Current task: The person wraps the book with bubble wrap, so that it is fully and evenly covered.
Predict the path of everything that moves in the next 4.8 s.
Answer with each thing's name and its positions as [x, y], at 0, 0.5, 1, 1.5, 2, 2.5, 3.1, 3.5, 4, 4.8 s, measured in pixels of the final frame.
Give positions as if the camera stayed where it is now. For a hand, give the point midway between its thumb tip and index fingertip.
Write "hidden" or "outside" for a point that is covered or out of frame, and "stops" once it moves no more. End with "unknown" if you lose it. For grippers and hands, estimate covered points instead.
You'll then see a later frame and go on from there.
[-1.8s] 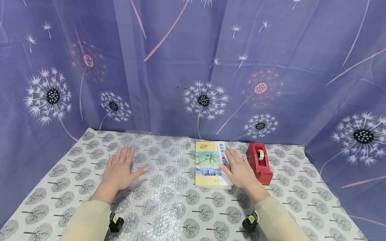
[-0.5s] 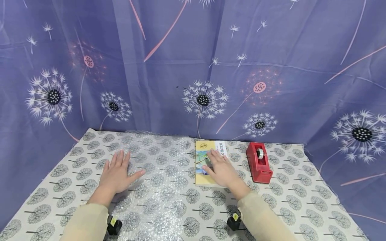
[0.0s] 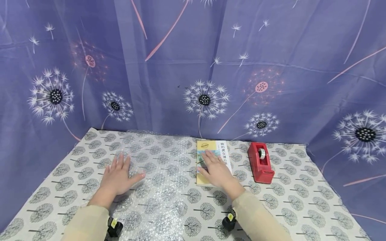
clear bubble wrap sheet: [152, 182] [152, 182] [152, 182] [150, 181] [148, 181] [148, 180] [145, 179] [143, 177] [141, 177] [138, 177]
left hand: [138, 164] [139, 168] [141, 176] [144, 182] [144, 182] unknown
right hand: [201, 160] [195, 162] [189, 164] [184, 169] stops

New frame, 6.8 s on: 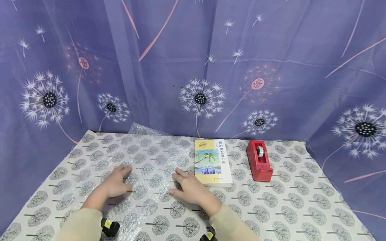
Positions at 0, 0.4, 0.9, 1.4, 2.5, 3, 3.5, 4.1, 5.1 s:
left hand: [134, 178] [146, 174] [161, 173] [173, 175] [190, 174] [193, 172] stops
right hand: [173, 183] [177, 181] [186, 180] [195, 179] [221, 172] [227, 166] [231, 164] [232, 165] [229, 169]

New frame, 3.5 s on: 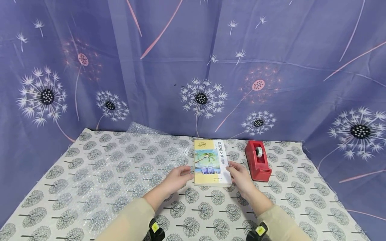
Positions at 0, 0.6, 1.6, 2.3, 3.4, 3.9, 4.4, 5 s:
yellow and white paperback book: [211, 162] [211, 161] [212, 162] [208, 165] [198, 161] [193, 160] [187, 159] [180, 158]
left hand: [194, 171] [196, 170] [195, 171] [192, 177] [181, 174] [176, 173] [170, 172] [162, 171]
right hand: [230, 164] [231, 165] [229, 169] [224, 173] [215, 171] [210, 170] [204, 169] [197, 168]

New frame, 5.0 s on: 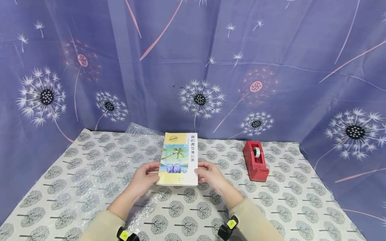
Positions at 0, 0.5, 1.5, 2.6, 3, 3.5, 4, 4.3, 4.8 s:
yellow and white paperback book: [179, 158] [174, 158] [158, 159] [145, 163] [144, 165] [143, 166] [137, 167] stops
left hand: [161, 171] [156, 170] [140, 173] [127, 178] [127, 180] [127, 175] [123, 177] [120, 177] [119, 182]
right hand: [196, 169] [191, 169] [175, 171] [163, 173] [163, 172] [161, 168] [155, 167] [153, 171] [154, 180]

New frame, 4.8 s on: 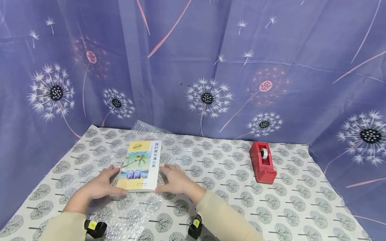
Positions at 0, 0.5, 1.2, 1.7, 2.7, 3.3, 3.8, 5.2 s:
yellow and white paperback book: [140, 165] [140, 165] [146, 165] [150, 166] [164, 165] [171, 165] [177, 165] [191, 165]
clear bubble wrap sheet: [136, 175] [137, 175] [143, 176] [148, 176] [161, 175] [168, 175] [174, 175] [189, 176]
left hand: [125, 179] [126, 183] [133, 184] [138, 183] [152, 182] unknown

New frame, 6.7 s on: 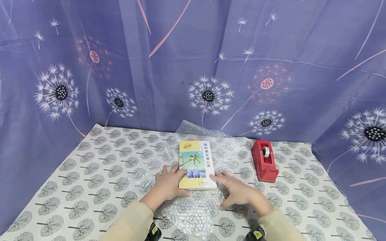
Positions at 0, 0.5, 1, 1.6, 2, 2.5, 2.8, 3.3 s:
clear bubble wrap sheet: [194, 175] [194, 174] [194, 170] [193, 168] [193, 164] stops
left hand: [190, 181] [189, 183] [189, 179] [184, 200] [183, 190] [183, 184] [183, 182] [188, 167]
right hand: [217, 191] [216, 192] [214, 185] stops

